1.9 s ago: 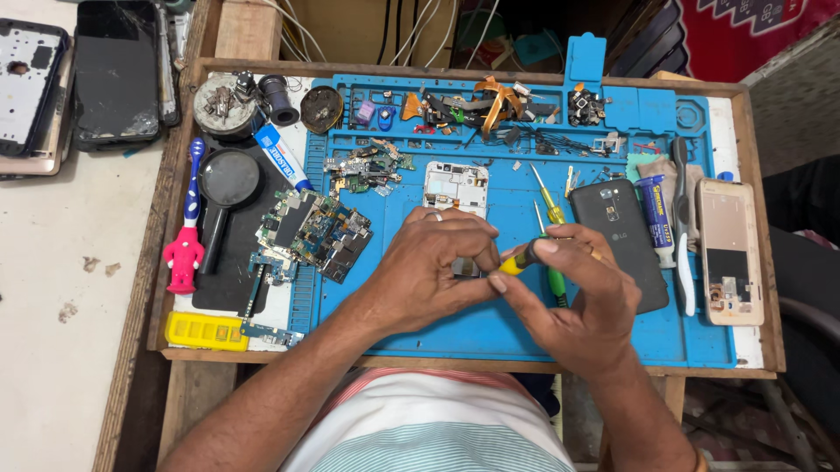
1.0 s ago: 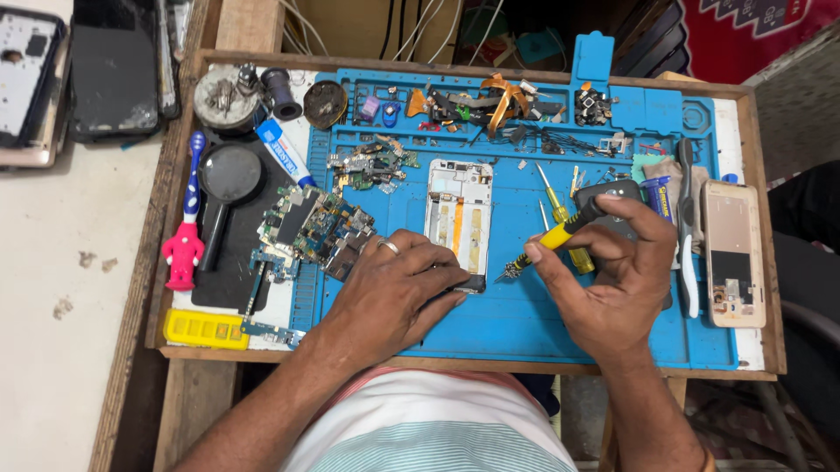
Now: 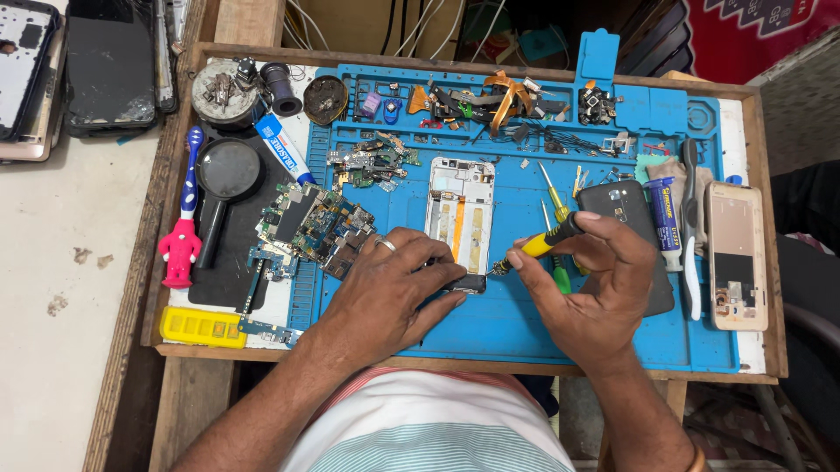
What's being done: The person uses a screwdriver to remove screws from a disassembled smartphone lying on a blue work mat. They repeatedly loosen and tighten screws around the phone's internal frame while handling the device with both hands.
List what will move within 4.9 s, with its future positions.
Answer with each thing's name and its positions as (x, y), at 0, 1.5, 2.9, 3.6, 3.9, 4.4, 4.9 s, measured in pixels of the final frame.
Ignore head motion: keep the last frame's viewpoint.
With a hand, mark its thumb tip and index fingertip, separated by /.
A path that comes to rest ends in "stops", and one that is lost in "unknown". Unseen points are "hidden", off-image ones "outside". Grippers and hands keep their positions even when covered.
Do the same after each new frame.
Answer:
yellow and black screwdriver: (538, 245) (539, 250) (524, 263) (515, 275) (517, 267) (521, 264) (530, 258)
right hand: (519, 256)/(586, 220) (521, 262)/(588, 224) (507, 279)/(558, 237) (496, 297)/(544, 259) (501, 293)/(544, 249) (503, 285)/(548, 247) (510, 279)/(562, 230)

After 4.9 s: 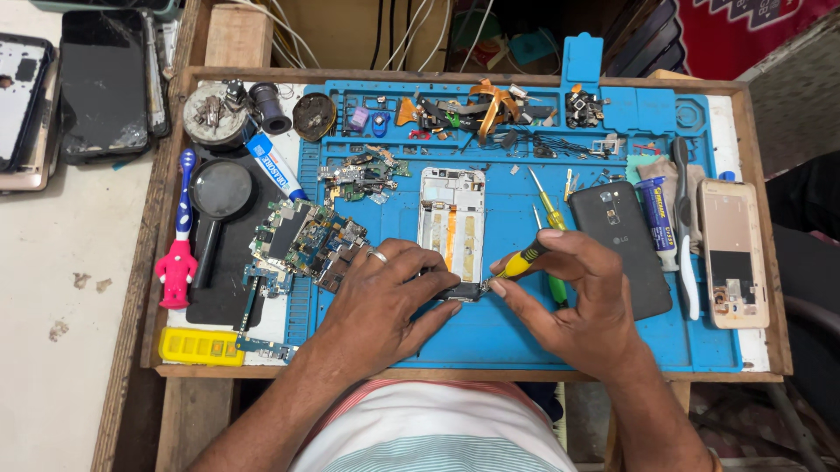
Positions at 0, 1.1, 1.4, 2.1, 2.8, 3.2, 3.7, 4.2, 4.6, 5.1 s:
yellow and black screwdriver: (518, 265) (497, 281) (496, 276) (519, 258) (540, 234) (537, 235) (538, 235) (526, 240) (513, 256) (506, 266)
white disassembled smartphone frame: (451, 233) (462, 232) (468, 230) (465, 229) (467, 231) (472, 231) (465, 236) (456, 237) (463, 233) (486, 236)
left hand: (453, 313)/(451, 284) (453, 310)/(452, 280) (454, 309)/(453, 280) (453, 309)/(452, 280) (478, 313)/(476, 285) (490, 304)/(475, 288) (467, 312)/(459, 279) (462, 312)/(462, 282) (462, 310)/(461, 282) (450, 313)/(464, 288)
right hand: (501, 287)/(547, 236) (485, 303)/(519, 264) (481, 300)/(517, 255) (506, 288)/(537, 225) (515, 276)/(576, 185) (509, 277)/(572, 190) (513, 267)/(575, 191) (503, 272)/(557, 203) (493, 282)/(539, 225) (495, 296)/(527, 241)

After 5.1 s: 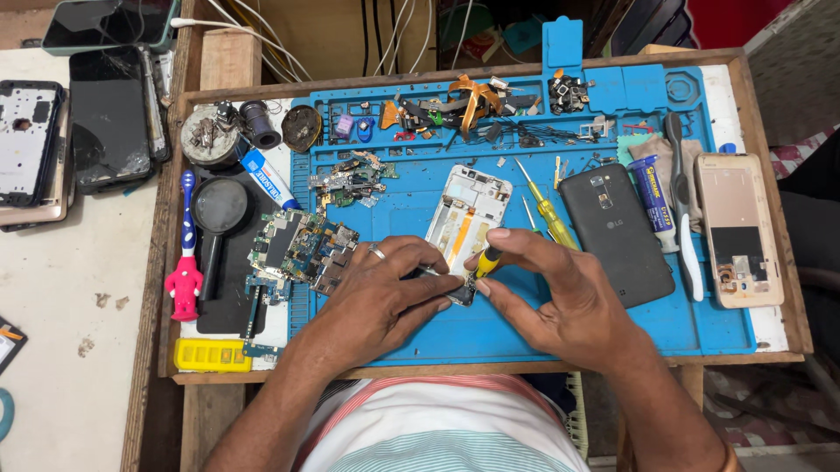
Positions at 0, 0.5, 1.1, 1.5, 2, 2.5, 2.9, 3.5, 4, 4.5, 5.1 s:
yellow and black screwdriver: (488, 261) (494, 272) hidden hidden hidden (487, 271) (481, 281) (486, 279) (482, 280) stops
left hand: (443, 311)/(456, 286) (446, 311)/(454, 275) (478, 308)/(481, 281) (481, 306)/(475, 271) (487, 303)/(482, 271) (493, 298)/(506, 265) (501, 304)/(495, 269) (492, 307)/(495, 271) (496, 305)/(484, 271) (491, 302)/(492, 262) (495, 298)/(476, 268)
right hand: (483, 291)/(504, 234) (512, 290)/(510, 255) (476, 316)/(476, 291) (461, 318)/(464, 296) (484, 297)/(484, 277) (512, 286)/(501, 261) (508, 304)/(492, 274) (514, 312)/(494, 271) (506, 315)/(490, 270) (494, 298)/(493, 260) (483, 300)/(486, 260)

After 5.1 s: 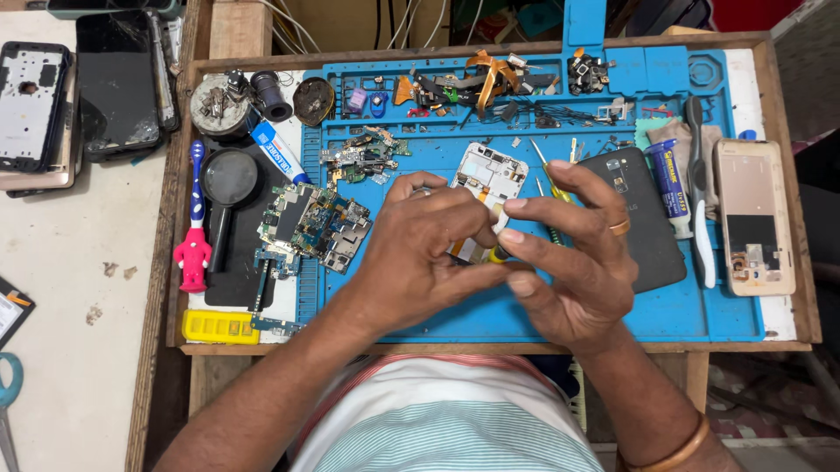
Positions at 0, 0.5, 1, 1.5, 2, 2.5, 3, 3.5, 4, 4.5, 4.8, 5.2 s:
yellow and black screwdriver: (497, 256) (501, 260) (514, 239) (512, 231) (513, 229) (538, 208) (519, 220) (505, 235) (506, 238) (516, 238) (512, 239) (506, 241)
left hand: (513, 279)/(494, 248) (517, 283)/(501, 244) (487, 281)/(460, 260) (455, 294)/(448, 256) stops
right hand: (505, 279)/(509, 239) (499, 283)/(512, 242) (484, 256)/(533, 209) (497, 261)/(540, 193) (489, 266)/(537, 191) (512, 248)/(570, 162) (497, 259)/(542, 177) (486, 266)/(519, 206) (489, 268)/(519, 215) (490, 263)/(539, 211) (495, 261)/(533, 210) (487, 268)/(526, 215)

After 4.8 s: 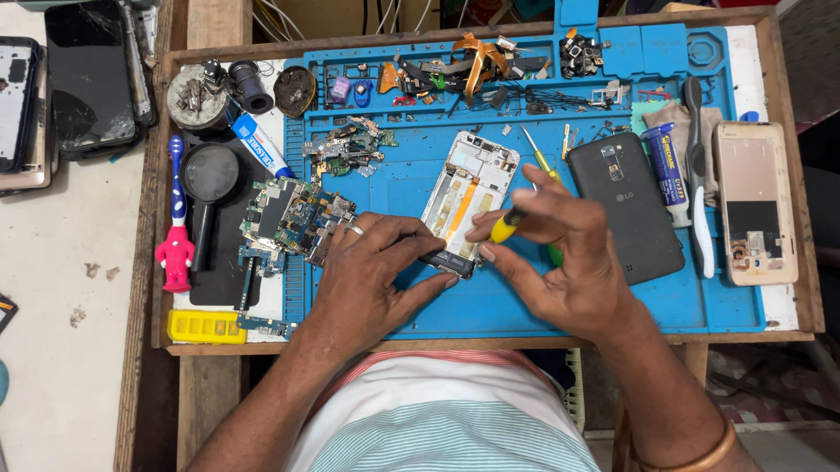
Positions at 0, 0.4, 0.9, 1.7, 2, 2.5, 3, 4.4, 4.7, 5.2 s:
yellow and black screwdriver: (504, 228) (498, 230) (489, 240) (487, 252) (497, 258) (467, 284) hidden (501, 254) (501, 251) (499, 258)
white disassembled smartphone frame: (467, 203) (467, 204) (468, 203) (470, 195) (475, 187) (491, 185) (495, 175) (448, 206) stops
left hand: (448, 285)/(438, 245) (450, 285)/(439, 245) (450, 285)/(441, 243) (496, 270)/(484, 245) (488, 290)/(495, 245) (483, 297)/(487, 261) (487, 280)/(495, 247) (514, 289)/(516, 242) (528, 283)/(504, 249) (527, 291)/(509, 252)
right hand: (487, 251)/(525, 198) (479, 258)/(519, 203) (485, 272)/(500, 221) (505, 281)/(500, 241) (484, 284)/(509, 264) (457, 309)/(463, 272) (509, 254)/(474, 209) (519, 238)/(500, 146) (520, 237)/(504, 141) (518, 247)/(507, 143)

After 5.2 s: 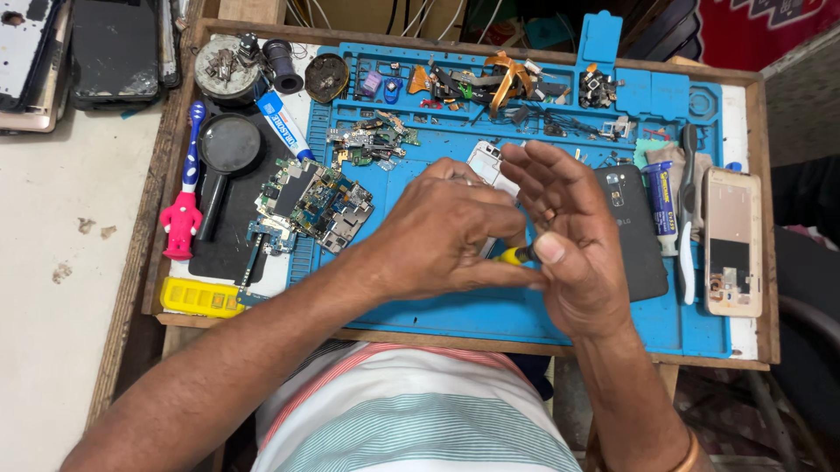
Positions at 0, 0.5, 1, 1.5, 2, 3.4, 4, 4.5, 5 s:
yellow and black screwdriver: (514, 256) (518, 258) (509, 259) (516, 260) (514, 259) (510, 240) (545, 201) (547, 201) (529, 231)
white disassembled smartphone frame: (482, 197) (482, 197) (482, 197) (482, 197) (482, 197) (470, 210) (476, 204) stops
left hand: (537, 289)/(521, 252) (548, 288)/(525, 250) (530, 293)/(504, 252) (533, 294)/(516, 251) (522, 289)/(525, 249) (447, 284)/(445, 251) (448, 282)/(444, 245) (447, 275)/(441, 233) (458, 285)/(436, 235)
right hand: (541, 244)/(533, 148) (543, 240)/(533, 148) (540, 250)/(531, 150) (545, 245)/(537, 148) (546, 247)/(535, 154) (521, 244)/(552, 201) (523, 225)/(583, 164) (523, 224)/(585, 162) (513, 255)/(531, 172)

